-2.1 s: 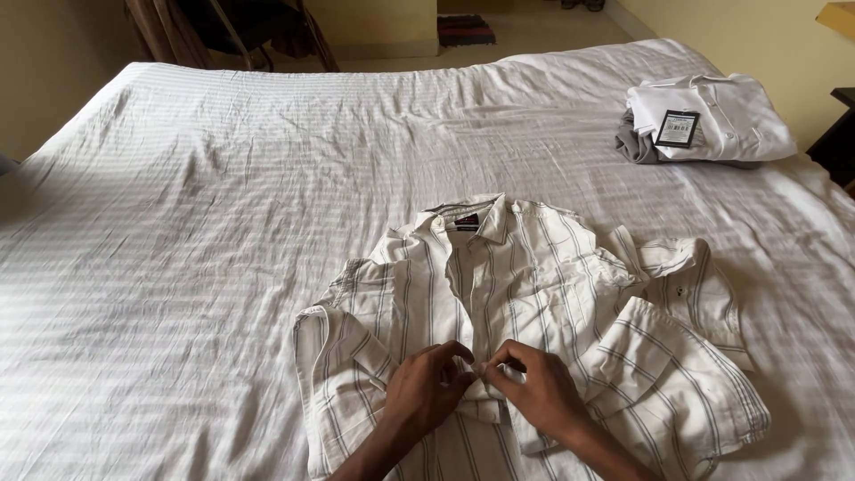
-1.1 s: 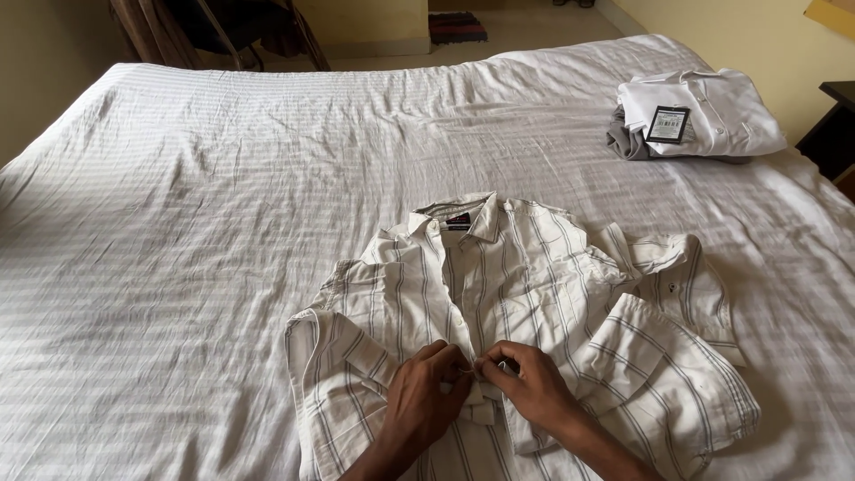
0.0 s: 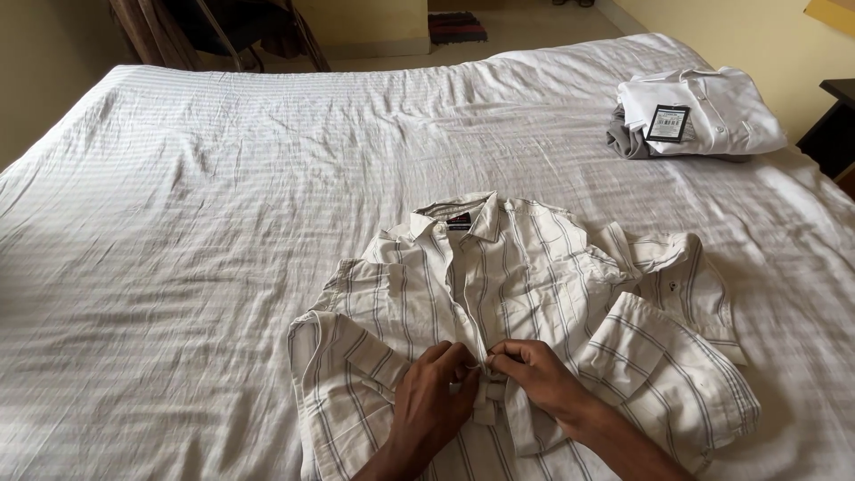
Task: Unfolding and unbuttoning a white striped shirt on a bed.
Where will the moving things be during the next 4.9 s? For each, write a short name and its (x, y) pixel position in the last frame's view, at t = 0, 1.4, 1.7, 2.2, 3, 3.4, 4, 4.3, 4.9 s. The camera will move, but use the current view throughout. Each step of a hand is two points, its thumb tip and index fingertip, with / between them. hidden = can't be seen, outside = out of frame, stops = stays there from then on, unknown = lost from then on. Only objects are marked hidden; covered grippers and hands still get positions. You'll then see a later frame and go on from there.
left hand: (477, 372)/(469, 370) (475, 373)/(475, 370) (482, 370)/(474, 368) (491, 385)/(485, 380) (497, 367)/(494, 371) (498, 370)/(498, 373) (500, 378)/(500, 373) stops
right hand: (491, 356)/(482, 372) (496, 367)/(513, 369) (499, 368)/(518, 364) (535, 377)/(539, 382) (517, 385)/(519, 370) (516, 386)/(520, 373) (516, 387)/(522, 367) (516, 387)/(518, 361) (515, 389)/(514, 370)

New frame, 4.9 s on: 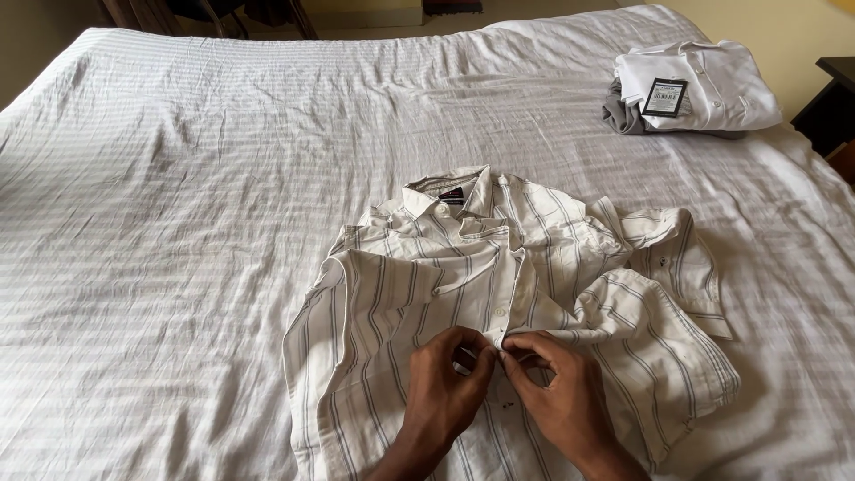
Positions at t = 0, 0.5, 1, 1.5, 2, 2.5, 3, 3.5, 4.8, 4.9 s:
white striped shirt: (498, 315) (498, 316) (501, 315) (506, 310) (504, 294) (501, 301) stops
left hand: (488, 352)/(487, 348) (485, 353)/(485, 351) (489, 342)/(495, 346) (484, 351)/(516, 330) (489, 354)/(507, 347) (499, 349)/(508, 332) (500, 352)/(495, 346) (503, 358)/(496, 353) (483, 340)/(484, 329) (491, 342)/(482, 323)

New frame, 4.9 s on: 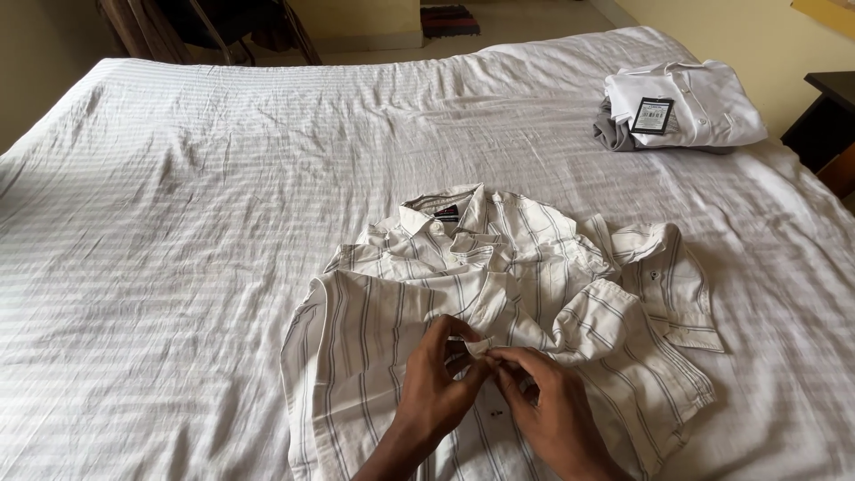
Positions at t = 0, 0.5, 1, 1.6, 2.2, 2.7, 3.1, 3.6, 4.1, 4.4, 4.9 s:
left hand: (485, 360)/(475, 341) (476, 373)/(476, 344) (465, 369)/(463, 343) (479, 380)/(466, 364) (451, 347)/(453, 328) (474, 357)/(468, 336) (471, 360)/(474, 345) (474, 358)/(475, 345) (474, 358)/(475, 349) (475, 360)/(477, 349) (478, 364)/(476, 354)
right hand: (499, 377)/(494, 354) (494, 381)/(495, 358) (498, 424)/(513, 418) (496, 373)/(513, 361) (518, 353)/(514, 355) (520, 349)/(508, 350) (517, 344)/(505, 352) (499, 362)/(499, 355) (499, 371)/(504, 353) stops

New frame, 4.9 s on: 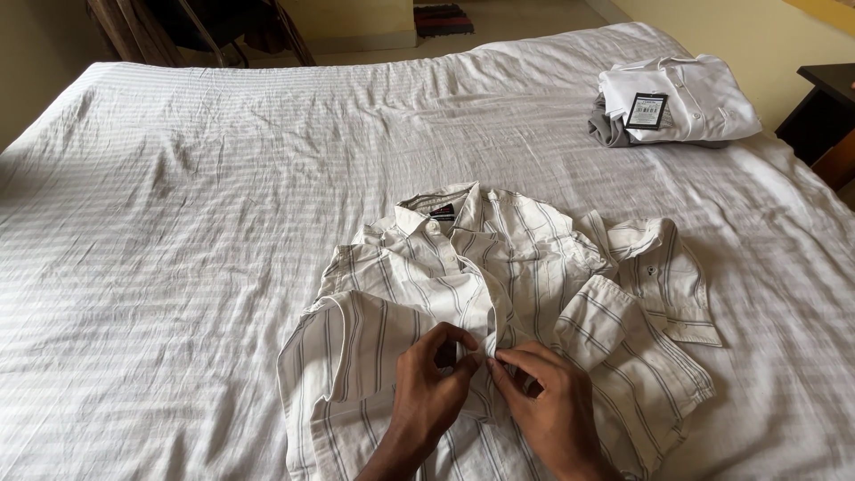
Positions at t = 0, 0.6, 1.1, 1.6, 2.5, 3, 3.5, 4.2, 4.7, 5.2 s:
left hand: (473, 359)/(471, 350) (477, 365)/(475, 359) (476, 364)/(473, 359) (474, 365)/(474, 364) (477, 363)/(470, 362) (478, 367)/(471, 364) (485, 366)/(473, 365) (475, 362)/(474, 359) (473, 367)/(477, 357) (496, 361)/(494, 349)

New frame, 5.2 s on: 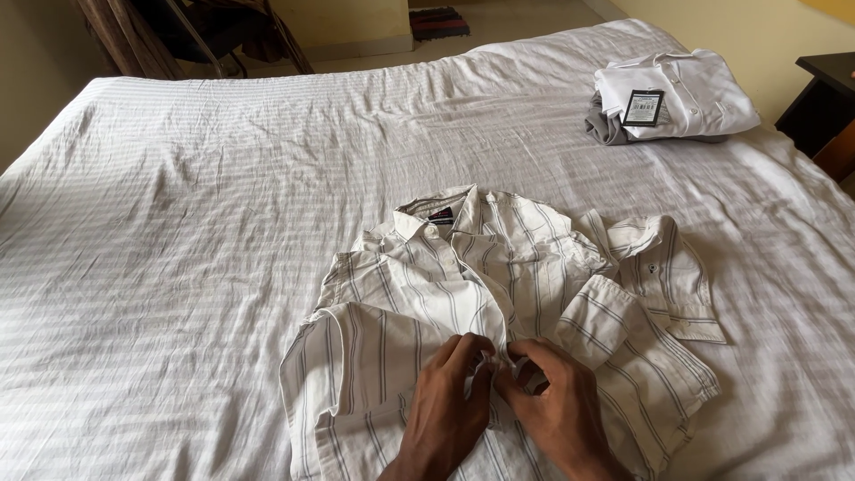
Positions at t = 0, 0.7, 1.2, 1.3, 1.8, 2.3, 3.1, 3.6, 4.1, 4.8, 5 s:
left hand: (495, 365)/(492, 353) (478, 370)/(489, 360) (486, 371)/(502, 356) (490, 372)/(500, 359) (494, 368)/(500, 357) (438, 353)/(431, 326) (476, 385)/(474, 361) (475, 385)/(475, 383) (463, 370)/(451, 369) (468, 372)/(455, 368) (465, 354)/(457, 354)
right hand: (499, 375)/(509, 352) (501, 371)/(501, 347) (509, 368)/(513, 356) (508, 367)/(514, 357) (505, 367)/(513, 359) (484, 444)/(492, 424) (476, 354)/(490, 324) (496, 361)/(481, 333) (499, 342)/(538, 366) (509, 362)/(537, 337) (510, 367)/(531, 334)

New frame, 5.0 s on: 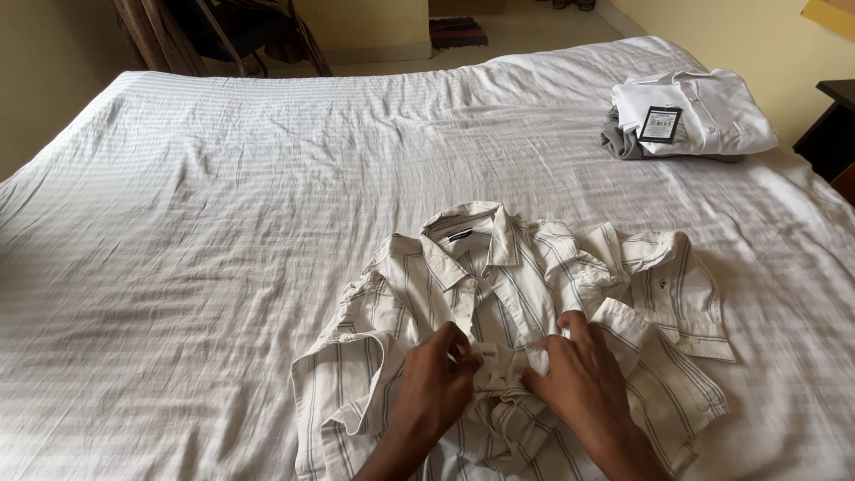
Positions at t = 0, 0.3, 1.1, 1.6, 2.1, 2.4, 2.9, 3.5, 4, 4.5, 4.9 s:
right hand: (522, 375)/(544, 343) (530, 370)/(550, 368) (505, 348)/(501, 345) (496, 361)/(494, 353) (497, 349)/(493, 353) (495, 353)/(489, 357) (501, 348)/(493, 357) (507, 349)/(494, 332) (495, 357)/(498, 345) (511, 350)/(521, 347) (496, 362)/(504, 348)

